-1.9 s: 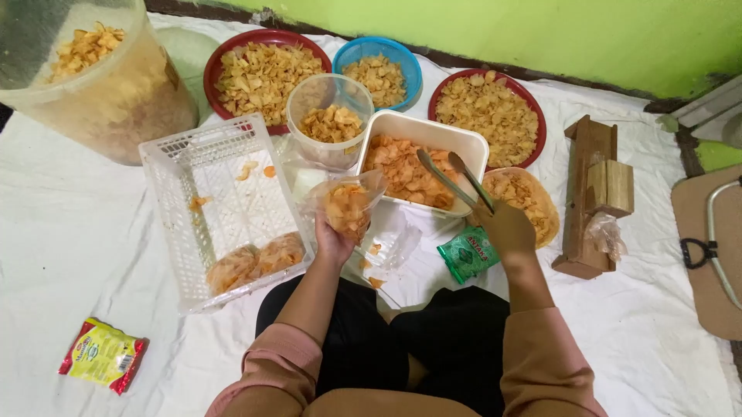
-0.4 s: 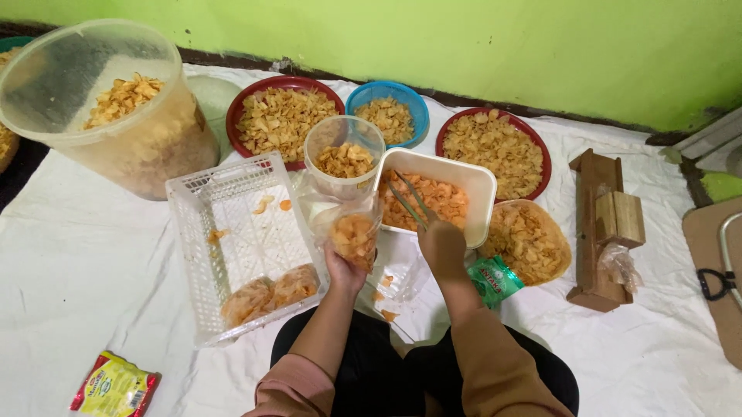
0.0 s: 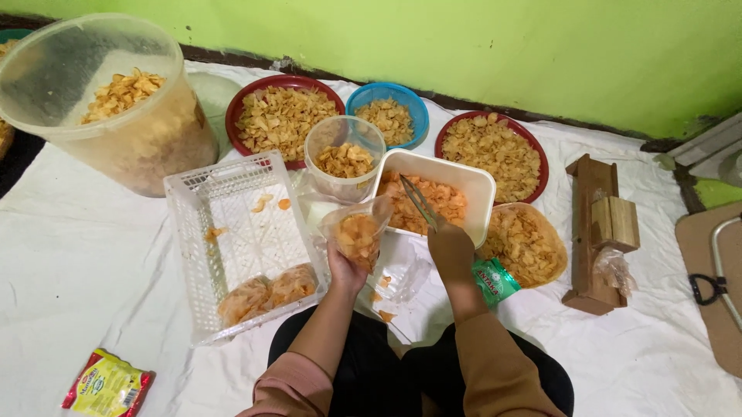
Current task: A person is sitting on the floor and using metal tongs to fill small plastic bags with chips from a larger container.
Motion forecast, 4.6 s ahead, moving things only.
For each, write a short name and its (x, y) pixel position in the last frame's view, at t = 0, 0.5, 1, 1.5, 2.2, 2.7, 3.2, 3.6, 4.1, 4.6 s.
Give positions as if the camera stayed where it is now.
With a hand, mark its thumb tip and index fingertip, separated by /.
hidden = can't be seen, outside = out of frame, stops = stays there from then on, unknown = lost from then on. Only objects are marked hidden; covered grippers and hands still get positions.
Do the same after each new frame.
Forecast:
metal tongs: (424, 208) (414, 205) (462, 235) (466, 235) (477, 251) (476, 261) (475, 264) (476, 263) (499, 244) (466, 235)
small clear plastic bag of chips: (356, 234) (353, 234) (357, 235) (357, 237) (376, 234) (378, 236) (383, 243) (387, 244) (356, 230) (356, 231)
left hand: (331, 232)/(354, 221) (327, 235)/(350, 223) (333, 235)/(354, 223) (335, 233)/(355, 224) (346, 231)/(369, 224) (350, 232)/(357, 218) (363, 235)/(364, 219) (359, 232)/(369, 220) (331, 224)/(363, 223) (331, 225)/(357, 221)
right hand: (429, 228)/(438, 221) (412, 225)/(426, 225) (474, 265)/(481, 261) (489, 268)/(489, 267) (526, 303)/(508, 301) (528, 307)/(517, 315) (529, 308)/(533, 328) (531, 310)/(515, 299) (540, 291)/(535, 303) (477, 254)/(486, 252)

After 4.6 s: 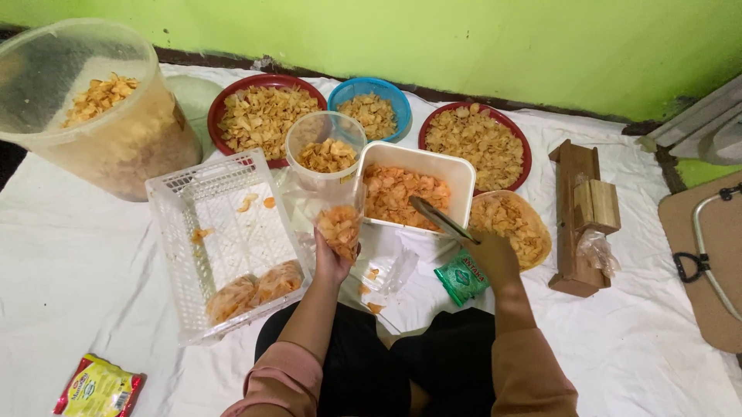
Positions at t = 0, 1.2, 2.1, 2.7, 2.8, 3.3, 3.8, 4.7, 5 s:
metal tongs: (446, 222) (464, 248) (496, 270) (471, 265) (472, 264) (503, 227) (450, 214) stops
small clear plastic bag of chips: (340, 225) (365, 230) (378, 252) (386, 254) (385, 250) (360, 220) stops
left hand: (314, 219)/(340, 215) (343, 223)/(347, 214) (370, 237)/(367, 223) (377, 240)/(374, 228) (376, 237)/(371, 225) (336, 216)/(356, 210) (332, 211)/(338, 203) (331, 211)/(347, 204) (330, 213)/(349, 205)
right hand: (457, 240)/(467, 238) (523, 292)/(514, 298) (555, 304)/(551, 302) (511, 296)/(508, 276) (511, 296)/(506, 276) (530, 265)/(541, 256) (456, 230)/(469, 223) (464, 231)/(475, 228) (459, 236)/(472, 232)

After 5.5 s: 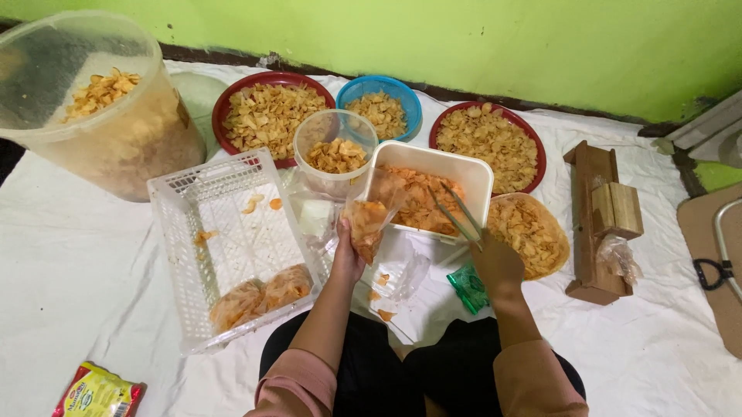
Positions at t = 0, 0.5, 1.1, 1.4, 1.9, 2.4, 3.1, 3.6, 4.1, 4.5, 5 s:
metal tongs: (460, 217) (445, 213) (451, 219) (459, 219) (446, 220) (476, 223) (474, 255) (468, 252) (484, 228) (468, 228) (449, 219)
small clear plastic bag of chips: (368, 221) (366, 221) (362, 223) (364, 222) (369, 221) (370, 223) (381, 223) (382, 229) (364, 227) stops
left hand: (343, 217)/(346, 209) (339, 216)/(347, 207) (333, 216)/(350, 207) (337, 217)/(344, 208) (340, 218)/(346, 208) (345, 218)/(343, 208) (358, 225)/(344, 215) (358, 224)/(349, 213) (342, 217)/(341, 210) (337, 217)/(351, 206) (333, 219)/(354, 210)
right hand: (468, 239)/(484, 230) (461, 234)/(471, 225) (469, 233)/(472, 221) (481, 233)/(483, 219) (471, 226)/(473, 228) (504, 253)/(507, 241) (518, 296)/(501, 281) (514, 291)/(502, 278) (502, 261)/(511, 252) (487, 250)/(493, 230) (474, 236)/(473, 226)

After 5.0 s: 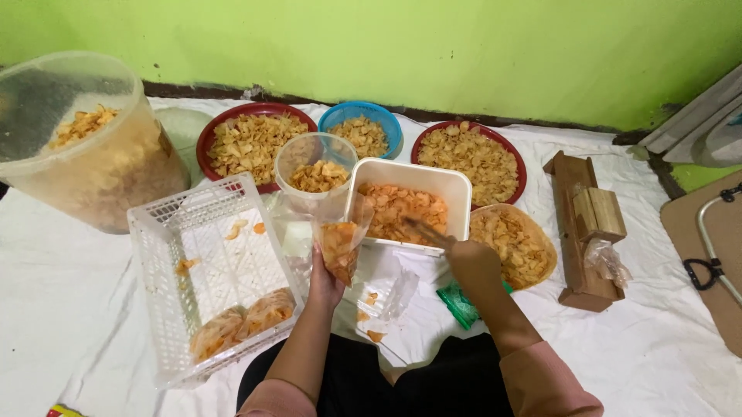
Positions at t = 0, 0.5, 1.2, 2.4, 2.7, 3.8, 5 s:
metal tongs: (430, 234) (454, 216) (455, 214) (456, 216) (448, 236) (451, 233) (436, 241)
right hand: (456, 250)/(454, 240) (480, 231)/(474, 217) (479, 227)/(479, 213) (477, 233)/(482, 224) (473, 254)/(479, 237) (475, 254)/(481, 238) (456, 260)/(464, 252)

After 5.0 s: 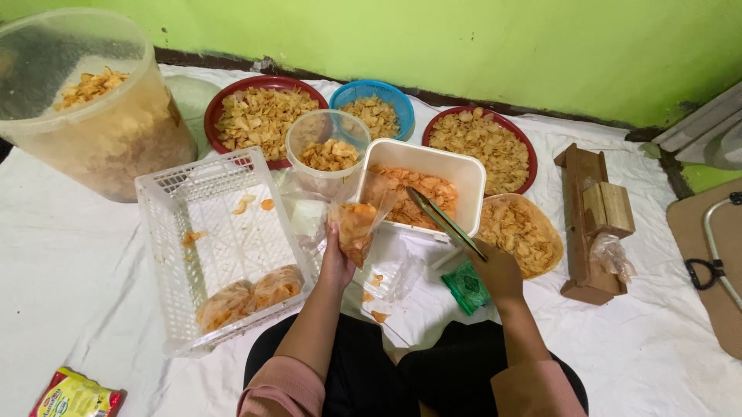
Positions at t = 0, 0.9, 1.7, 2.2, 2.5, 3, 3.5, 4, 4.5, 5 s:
metal tongs: (448, 225) (486, 219) (451, 235) (450, 232) (459, 220) (465, 224) (443, 218) (456, 219) (458, 227) (452, 218)
small clear plastic bag of chips: (357, 225) (377, 220) (376, 216) (377, 219) (378, 217) (367, 217) stops
left hand: (330, 222)/(339, 211) (351, 221)/(334, 216) (349, 220)/(336, 215) (351, 221)/(337, 214) (350, 215)/(336, 215) (339, 214)/(327, 215) stops
right hand: (467, 245)/(474, 238) (515, 274)/(520, 290) (494, 282)/(483, 266) (493, 280)/(483, 264) (497, 270)/(488, 258) (485, 253)/(494, 250) (463, 234)/(468, 232) (479, 241)/(487, 236) (479, 247)/(489, 241) (467, 234)/(472, 230)

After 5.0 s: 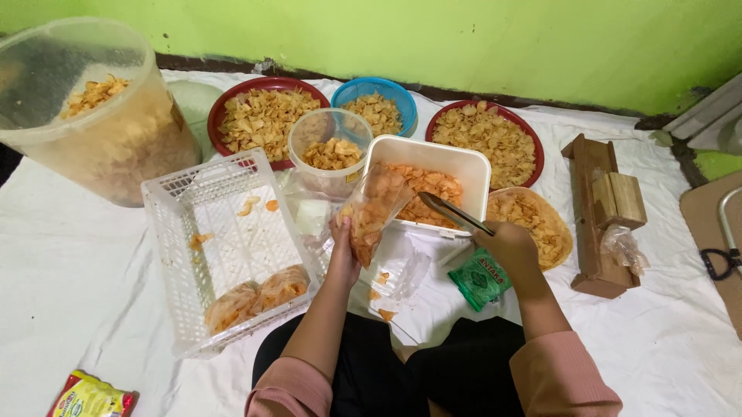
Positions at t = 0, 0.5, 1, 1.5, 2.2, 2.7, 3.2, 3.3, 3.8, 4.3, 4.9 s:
metal tongs: (457, 214) (454, 218) (462, 222) (449, 217) (454, 214) (470, 199) (492, 209) (488, 208) (458, 219) (465, 215) (471, 224)
right hand: (473, 230)/(478, 226) (471, 233)/(477, 226) (481, 240)/(490, 230) (469, 234)/(471, 225) (475, 225)/(477, 216) (510, 245)/(510, 230) (522, 258)/(516, 245) (520, 258)/(516, 242) (503, 262)/(499, 248) (505, 257)/(501, 244) (490, 248)/(503, 243)

